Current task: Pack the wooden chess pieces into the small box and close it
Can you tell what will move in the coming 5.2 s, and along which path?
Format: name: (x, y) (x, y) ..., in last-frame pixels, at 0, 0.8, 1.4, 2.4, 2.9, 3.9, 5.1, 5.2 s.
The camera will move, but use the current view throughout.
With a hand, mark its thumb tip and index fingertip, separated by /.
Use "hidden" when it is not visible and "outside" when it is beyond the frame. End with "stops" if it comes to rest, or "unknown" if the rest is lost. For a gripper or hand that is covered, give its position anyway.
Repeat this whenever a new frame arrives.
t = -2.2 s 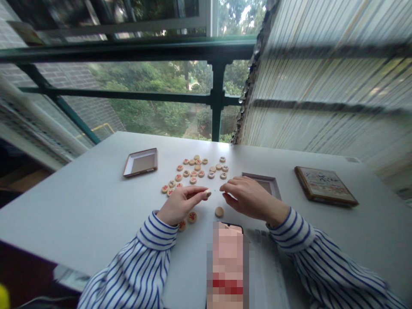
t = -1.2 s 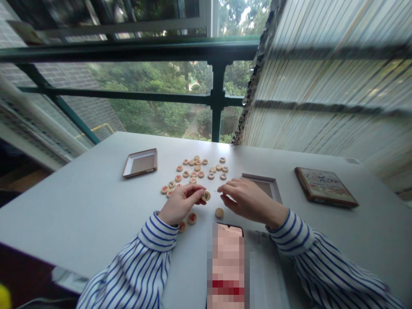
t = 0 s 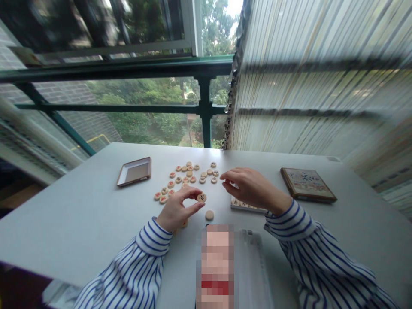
round wooden chess piece: (202, 198) (230, 173) (236, 167) (237, 172) stops
left hand: (203, 203)/(203, 194) (231, 179)/(232, 169) (238, 172)/(237, 163) (237, 167)/(237, 165) (236, 168)/(236, 166) (238, 171)/(238, 171) (236, 172)/(237, 174) (235, 172)/(236, 175)
right hand: (227, 183)/(223, 183) (240, 173)/(238, 175) (242, 166)/(239, 166) (241, 170)/(235, 169) (241, 170)/(235, 170) (241, 172)/(236, 172) (238, 176)/(233, 174) (238, 177)/(233, 174)

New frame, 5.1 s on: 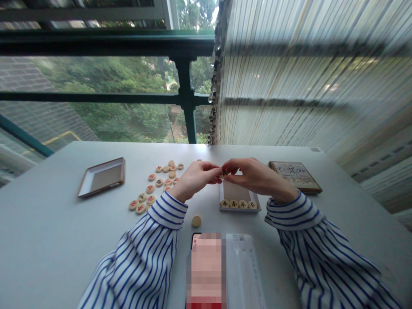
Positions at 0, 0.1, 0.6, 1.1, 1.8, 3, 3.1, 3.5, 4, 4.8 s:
round wooden chess piece: (225, 173) (224, 173) (224, 178) (226, 184) (224, 194) stops
left hand: (224, 171)/(225, 173) (223, 171)/(224, 174) (222, 175)/(224, 177) (220, 183)/(220, 178) (219, 189)/(222, 185) (219, 190)/(222, 190) (219, 190)/(222, 190) (219, 190)/(221, 191) (217, 184)/(217, 178) (207, 172)/(207, 167)
right hand: (226, 176)/(220, 173) (226, 177)/(220, 174) (226, 181)/(222, 178) (228, 187)/(227, 186) (227, 194)/(229, 194) (228, 196)/(227, 197) (228, 196)/(227, 197) (228, 195)/(226, 197) (230, 193)/(228, 192) (230, 197)/(226, 195)

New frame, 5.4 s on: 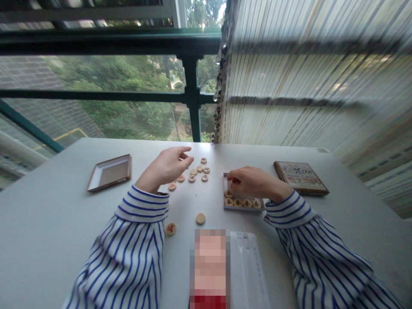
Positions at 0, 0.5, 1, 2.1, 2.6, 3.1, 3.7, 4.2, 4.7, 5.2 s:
round wooden chess piece: (148, 193) (148, 193) (148, 193) hidden (145, 190) (143, 186) (156, 183) (173, 181) (205, 171) (225, 165)
left hand: (194, 159)/(192, 149) (177, 153)/(177, 144) (153, 166)/(154, 163) (148, 191)/(152, 183) (150, 193)/(154, 186) (149, 188)/(151, 179) (160, 186)/(162, 177) (175, 188)/(177, 177) (208, 179)/(208, 167) (231, 169)/(228, 163)
right hand: (234, 184)/(229, 182) (231, 179)/(226, 178) (226, 179)/(221, 179) (206, 192)/(202, 191) (177, 189)/(175, 190) (175, 191)/(172, 191) (194, 188)/(188, 186) (226, 180)/(220, 177) (236, 177)/(229, 173) (245, 170)/(238, 166)

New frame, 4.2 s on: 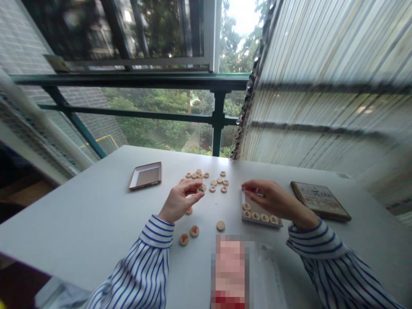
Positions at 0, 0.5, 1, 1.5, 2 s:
round wooden chess piece: (202, 188) (231, 182) (248, 179) (250, 184) (256, 185)
left hand: (203, 193)/(204, 185) (232, 189)/(231, 179) (252, 183)/(248, 177) (254, 188)/(252, 183) (256, 183)/(255, 184)
right hand: (247, 192)/(241, 189) (256, 190)/(249, 186) (265, 185)/(257, 181) (262, 187)/(256, 183) (260, 187)/(254, 186)

